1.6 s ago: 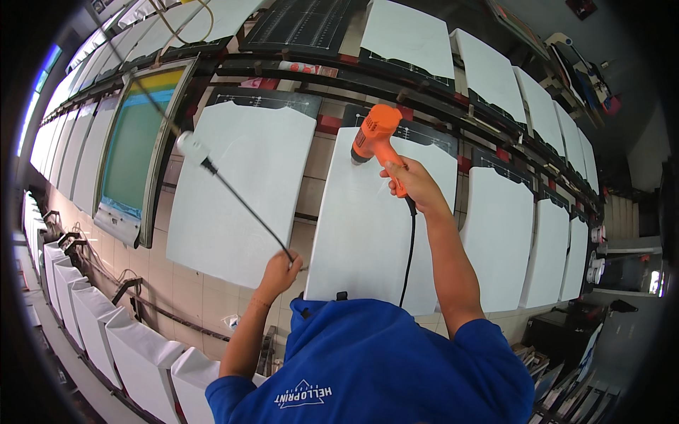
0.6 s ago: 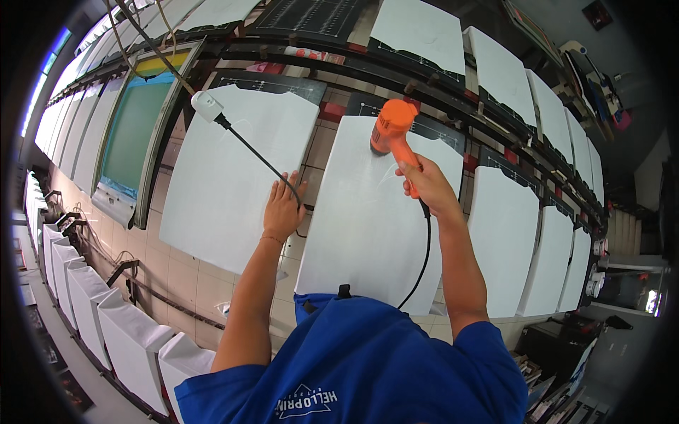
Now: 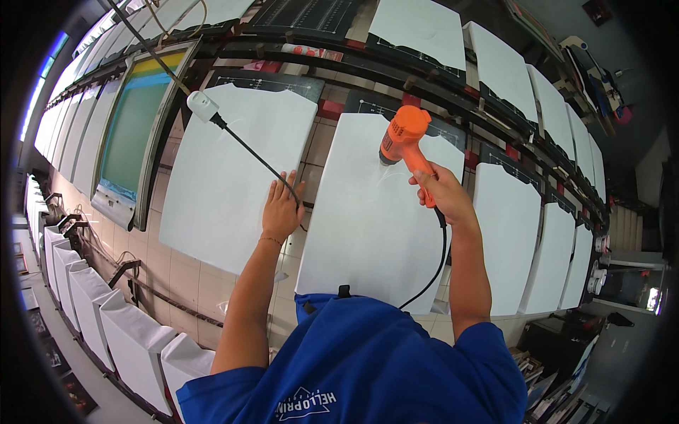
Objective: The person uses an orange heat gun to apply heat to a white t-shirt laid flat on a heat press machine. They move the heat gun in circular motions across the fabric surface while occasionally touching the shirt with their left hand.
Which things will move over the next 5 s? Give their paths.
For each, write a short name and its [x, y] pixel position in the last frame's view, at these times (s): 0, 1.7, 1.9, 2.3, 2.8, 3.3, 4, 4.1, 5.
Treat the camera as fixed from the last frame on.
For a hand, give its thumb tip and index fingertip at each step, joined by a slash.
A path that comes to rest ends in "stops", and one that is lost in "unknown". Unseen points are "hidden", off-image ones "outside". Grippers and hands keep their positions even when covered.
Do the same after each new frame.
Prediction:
orange heat gun: [406, 138] [410, 150] [419, 132] [424, 143] [437, 157] [451, 147] [470, 156] [470, 159] [451, 183]
right hand: [417, 169]/[412, 171] [421, 182]/[416, 179] [423, 163]/[418, 160] [429, 176]/[425, 175] [447, 188]/[442, 188] [456, 174]/[448, 176] [472, 182]/[464, 184] [473, 183]/[465, 185] [460, 215]/[453, 212]

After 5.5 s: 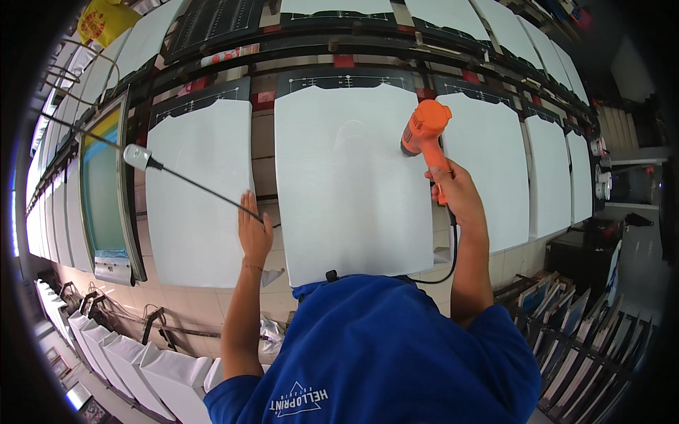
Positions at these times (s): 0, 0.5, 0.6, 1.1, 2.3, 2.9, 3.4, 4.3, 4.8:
orange heat gun: [426, 132] [409, 143] [397, 145] [389, 169] [430, 171] [336, 183] [400, 180] [408, 190] [351, 200]
black power cord with white plug: [206, 190] [193, 260] [188, 257] [166, 257] [167, 250] stops
left hand: [262, 215]/[251, 194] [253, 280]/[253, 269] [240, 282]/[236, 270] [201, 277]/[189, 278] [202, 275]/[191, 279] [202, 274]/[190, 278] [202, 274]/[191, 279] [200, 273]/[194, 285] [200, 273]/[195, 283]
right hand: [433, 167]/[428, 166] [419, 178]/[412, 177] [412, 180]/[405, 179] [403, 202]/[398, 197] [429, 203]/[423, 201] [355, 224]/[351, 213] [403, 220]/[398, 212] [415, 226]/[408, 219] [372, 240]/[366, 229]

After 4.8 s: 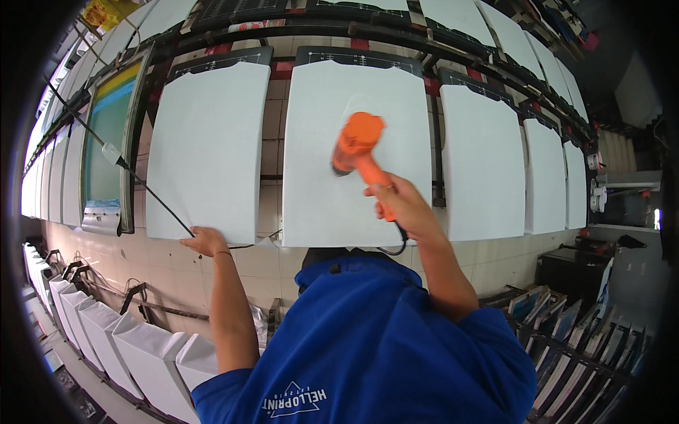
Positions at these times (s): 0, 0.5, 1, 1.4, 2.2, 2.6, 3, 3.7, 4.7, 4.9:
orange heat gun: [358, 146] [417, 155] [365, 156] [442, 169] [315, 178] [333, 167] [349, 183] [380, 166] [406, 167] [415, 178]
black power cord with white plug: [161, 201] [162, 197] [160, 200] [162, 200] [161, 199] [161, 198] [160, 197] [161, 198] [163, 209] [188, 227]
right hand: [376, 184]/[369, 180] [424, 189]/[416, 187] [386, 195]/[378, 188] [450, 200]/[440, 197] [341, 216]/[335, 207] [356, 210]/[350, 203] [375, 222]/[370, 214] [398, 209]/[393, 199] [424, 208]/[416, 201] [435, 214]/[424, 207]

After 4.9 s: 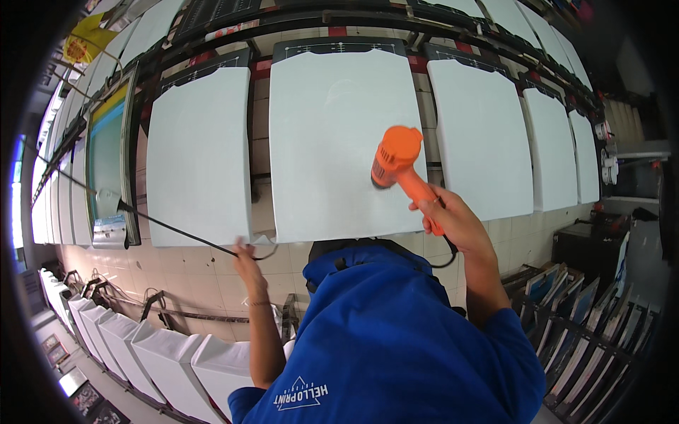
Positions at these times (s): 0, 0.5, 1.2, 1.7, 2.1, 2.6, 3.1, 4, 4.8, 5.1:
orange heat gun: [398, 161] [410, 176] [415, 148] [431, 176] [425, 146] [420, 140] [424, 147] [335, 132] [535, 172] [541, 138]
black power cord with white plug: [186, 233] [220, 191] [222, 194] [215, 188] [215, 188] [215, 188] [215, 188] [220, 185] [453, 173] [477, 207]
left hand: [238, 243]/[241, 236] [306, 226]/[320, 232] [307, 232]/[316, 231] unknown
right hand: [421, 198]/[412, 192] [429, 214]/[420, 204] [424, 190]/[417, 185] [437, 214]/[431, 208] [429, 184]/[424, 180] [425, 175]/[421, 175] [429, 178]/[426, 177] [341, 174]/[339, 172] [531, 209]/[519, 197] [542, 175]/[531, 170]

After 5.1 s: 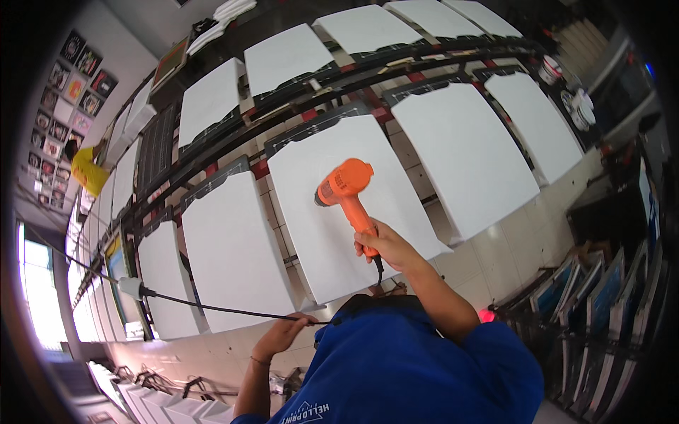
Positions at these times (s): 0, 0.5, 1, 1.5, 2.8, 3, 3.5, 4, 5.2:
orange heat gun: [346, 189] [291, 133] [301, 137] [284, 142] [284, 166] [281, 175] [297, 170] [305, 142] [339, 131]
black power cord with white plug: [223, 310] [241, 292] [232, 234] [232, 221] stops
left hand: [306, 319]/[314, 323] [309, 302]/[314, 304] [287, 257]/[285, 259] [286, 239]/[275, 228] [281, 238]/[280, 242] stops
right hand: [355, 234]/[352, 231] [309, 145]/[318, 155] [318, 152]/[327, 159] [303, 157]/[314, 163] [306, 179]/[316, 183] [305, 193]/[314, 196] [322, 183]/[331, 187] [324, 160]/[334, 164] [359, 150]/[368, 156]

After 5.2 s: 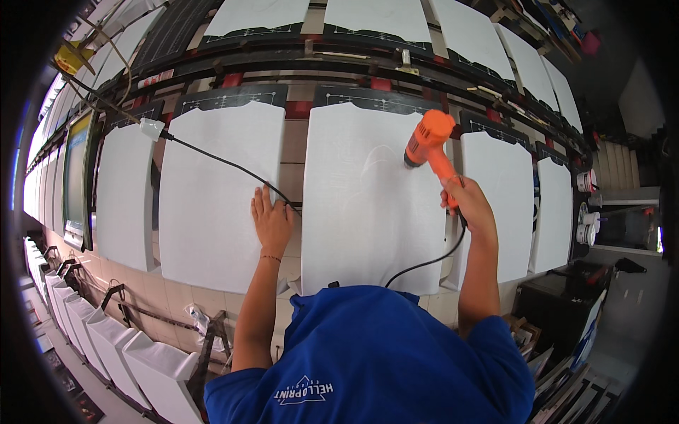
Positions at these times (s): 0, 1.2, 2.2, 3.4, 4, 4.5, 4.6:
orange heat gun: [430, 142] [448, 134] [448, 165] [392, 186] [341, 200] [457, 196] [462, 200]
left hand: [286, 205]/[281, 206] [284, 207]/[277, 196] [285, 198]/[275, 175] [224, 257]/[203, 252] [217, 241]/[196, 240] unknown
right hand: [441, 179]/[441, 186] [455, 166]/[451, 175] [448, 204]/[446, 211] [409, 229]/[405, 233] [365, 245]/[363, 247] [456, 235]/[451, 239] [459, 236]/[454, 241]

